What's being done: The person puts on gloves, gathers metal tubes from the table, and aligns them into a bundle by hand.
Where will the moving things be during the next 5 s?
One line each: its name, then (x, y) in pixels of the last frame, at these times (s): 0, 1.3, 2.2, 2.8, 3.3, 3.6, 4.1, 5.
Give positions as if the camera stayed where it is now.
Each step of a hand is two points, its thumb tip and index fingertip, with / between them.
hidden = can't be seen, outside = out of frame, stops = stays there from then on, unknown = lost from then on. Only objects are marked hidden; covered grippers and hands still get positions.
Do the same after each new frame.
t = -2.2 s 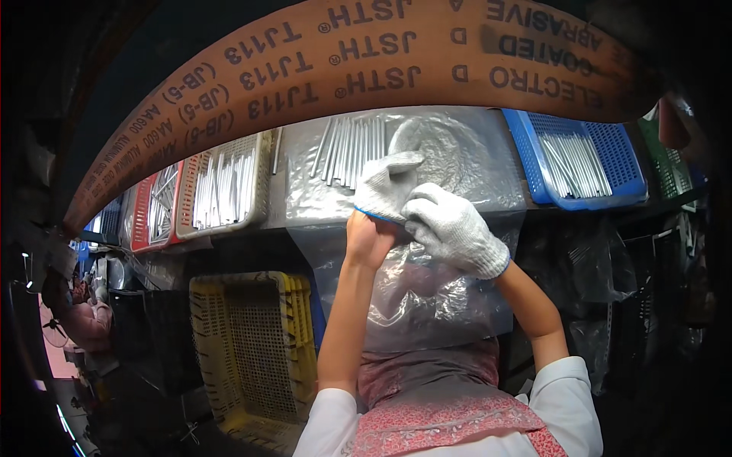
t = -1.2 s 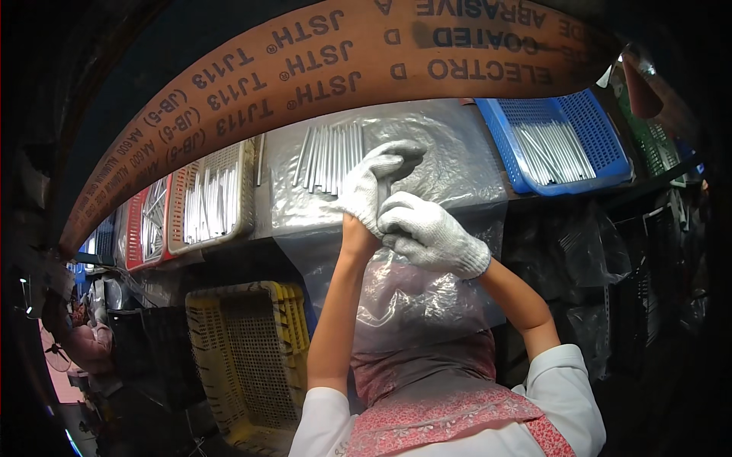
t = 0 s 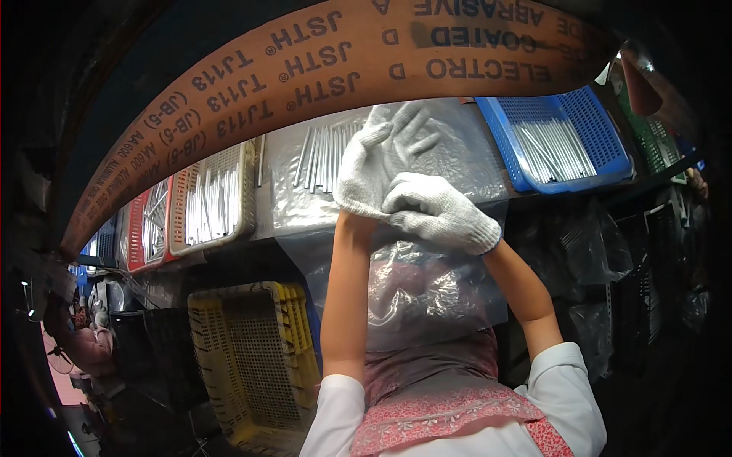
bundle of silver metal tubes: (325, 157) (325, 157) (325, 157) (325, 157) (325, 157) (325, 157) (325, 157) (348, 165)
left hand: (367, 119)/(391, 91) (328, 138)/(354, 103) (332, 137)/(347, 111) (420, 155)/(399, 113) (359, 147)/(352, 112) (292, 158)/(319, 117) (294, 137)/(279, 129) (320, 143)/(305, 133)
right hand: (402, 219)/(393, 211) (394, 228)/(391, 218) (393, 221)/(390, 212) (392, 212)/(381, 215) (387, 216)/(377, 211) (371, 223)/(355, 210) (391, 189)/(388, 182) (351, 145)/(357, 131)

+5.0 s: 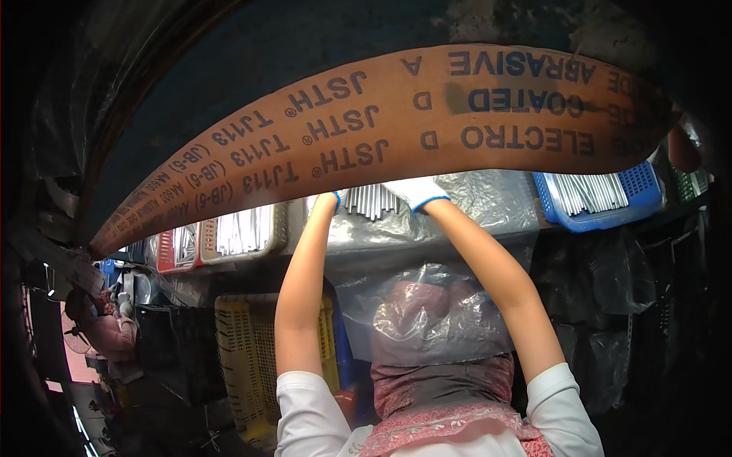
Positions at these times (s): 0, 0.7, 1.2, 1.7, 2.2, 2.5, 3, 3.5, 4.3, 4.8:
bundle of silver metal tubes: (371, 197) hidden hidden hidden (425, 199) (413, 207) (416, 207) (426, 202) (441, 197) (416, 218)
left hand: (345, 163)/(330, 152) (416, 180)/(409, 164) (427, 194)/(422, 177) (436, 190)/(430, 176) (424, 176)/(420, 167) (399, 170)/(408, 167) (411, 177)/(412, 170) (427, 195)/(421, 177) (426, 191)/(417, 176) (406, 187)/(410, 183)
right hand: (376, 168)/(382, 152) (398, 174)/(401, 165) (430, 191)/(430, 174) (444, 180)/(444, 163) (456, 176)/(457, 163) (438, 202)/(423, 189) (443, 194)/(433, 185) (446, 184)/(434, 174) (450, 180)/(447, 157) (429, 206)/(404, 194)

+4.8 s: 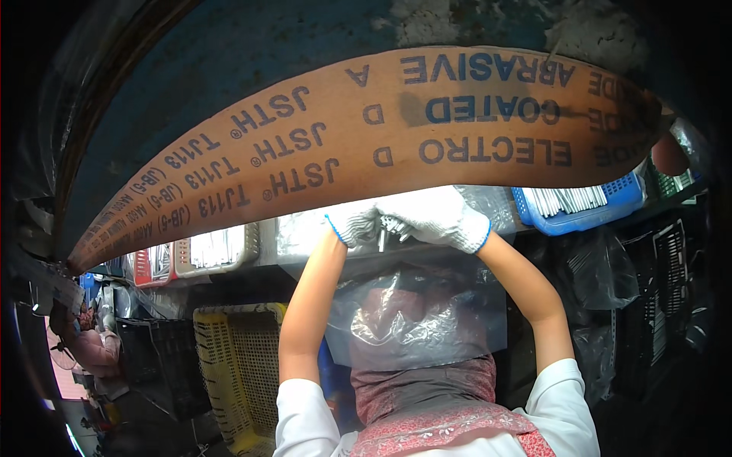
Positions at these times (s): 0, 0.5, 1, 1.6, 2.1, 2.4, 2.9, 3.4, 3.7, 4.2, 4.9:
bundle of silver metal tubes: (391, 226) (424, 202) (428, 203) (433, 205) (434, 331) (432, 363) (440, 371) (440, 373) (448, 376) (434, 374) (439, 384)
left hand: (383, 192)/(387, 188) (405, 191)/(401, 172) (419, 193)/(414, 176) (439, 228)/(435, 197) (431, 358)/(440, 310) (424, 395)/(438, 335) (433, 387)/(442, 336) (430, 375)/(438, 340) (416, 346)/(430, 337) (430, 370)/(449, 346) (428, 363)/(448, 347)
right hand: (406, 212)/(380, 201) (415, 185)/(420, 163) (442, 181)/(445, 162) (417, 222)/(413, 194) (409, 349)/(398, 308) (401, 369)/(389, 329) (430, 385)/(413, 335) (431, 389)/(412, 335) (435, 384)/(421, 325) (404, 377)/(400, 337) (426, 376)/(406, 339)

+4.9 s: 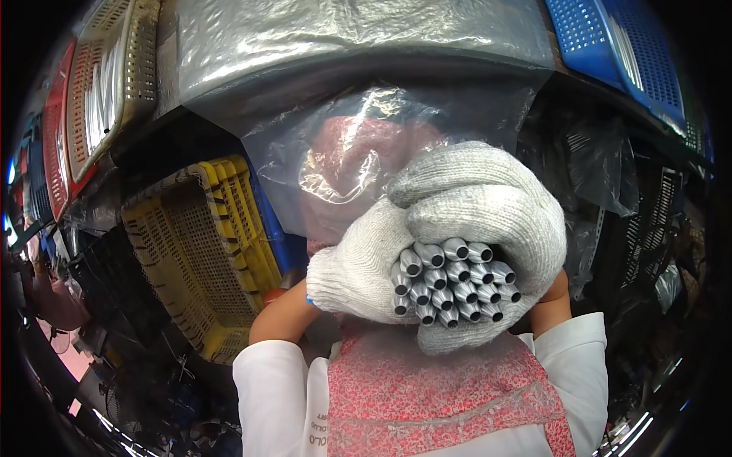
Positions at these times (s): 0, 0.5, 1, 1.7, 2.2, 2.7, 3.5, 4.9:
bundle of silver metal tubes: (453, 281) (441, 278) (456, 286) (462, 284) (459, 306) (435, 225) (430, 247) (427, 230)
left hand: (428, 237)/(454, 211) (403, 253)/(437, 241) (444, 292)/(462, 208) (427, 225)/(458, 227) (431, 315)/(457, 235) (441, 272)/(449, 221) (420, 252)/(419, 235) (388, 230)/(397, 200)
right hand: (436, 269)/(409, 201) (449, 258)/(420, 183) (468, 240)/(435, 163) (428, 281)/(391, 219) (424, 283)/(397, 217) (413, 242)/(410, 193) (422, 228)/(416, 211) (434, 200)/(416, 178)

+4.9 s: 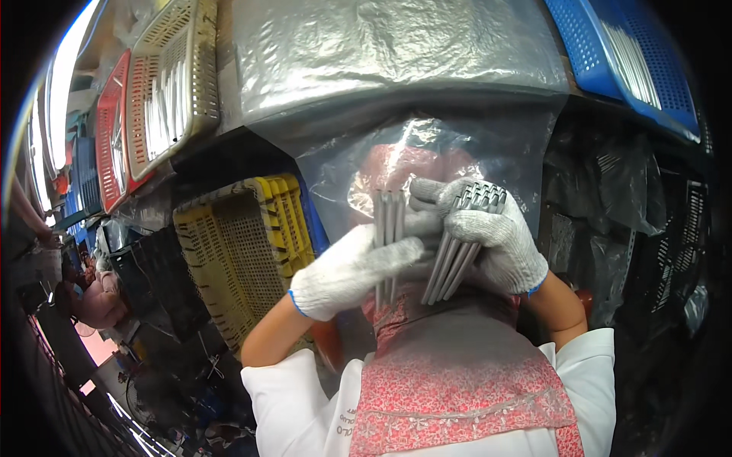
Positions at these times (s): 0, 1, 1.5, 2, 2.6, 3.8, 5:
bundle of silver metal tubes: (452, 240) (467, 331) (461, 337) (462, 331) (468, 331) (417, 2) (476, 232)
left hand: (418, 237)/(429, 216) (437, 300)/(458, 283) (434, 300)/(456, 282) (435, 300)/(458, 281) (441, 308)/(463, 286) (451, 64)/(431, 21) (468, 228)/(476, 173)
right hand: (457, 214)/(444, 197) (427, 318)/(422, 267) (434, 338)/(422, 288) (435, 336)/(423, 287) (450, 311)/(442, 266) (392, 52)/(368, 17) (457, 202)/(426, 152)

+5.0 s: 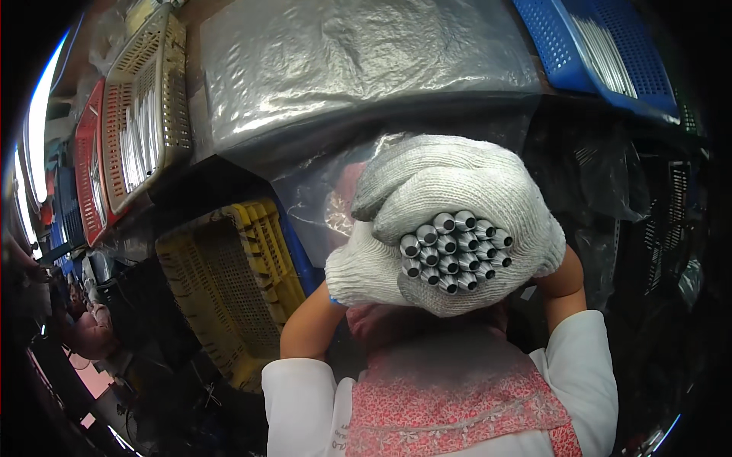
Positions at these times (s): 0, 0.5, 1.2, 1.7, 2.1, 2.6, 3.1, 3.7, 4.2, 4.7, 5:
bundle of silver metal tubes: (454, 251) (459, 268) (450, 264) (468, 291) (459, 308) (461, 312) (463, 312) (464, 305) (463, 302) (415, 265) (411, 276)
left hand: (446, 247)/(450, 188) (432, 271)/(447, 212) (447, 304)/(460, 224) (431, 237)/(459, 246) (434, 284)/(453, 253) (440, 334)/(455, 256) (434, 344)/(455, 255) (439, 299)/(448, 245) (441, 289)/(452, 250) (437, 280)/(439, 242) (411, 299)/(433, 260)
right hand: (430, 228)/(395, 176) (462, 212)/(414, 186) (457, 307)/(408, 220) (428, 319)/(412, 207) (409, 312)/(393, 243) (428, 336)/(400, 259) (428, 338)/(396, 259) (429, 332)/(403, 257) (451, 276)/(419, 235) (412, 274)/(402, 220) (421, 261)/(413, 243)

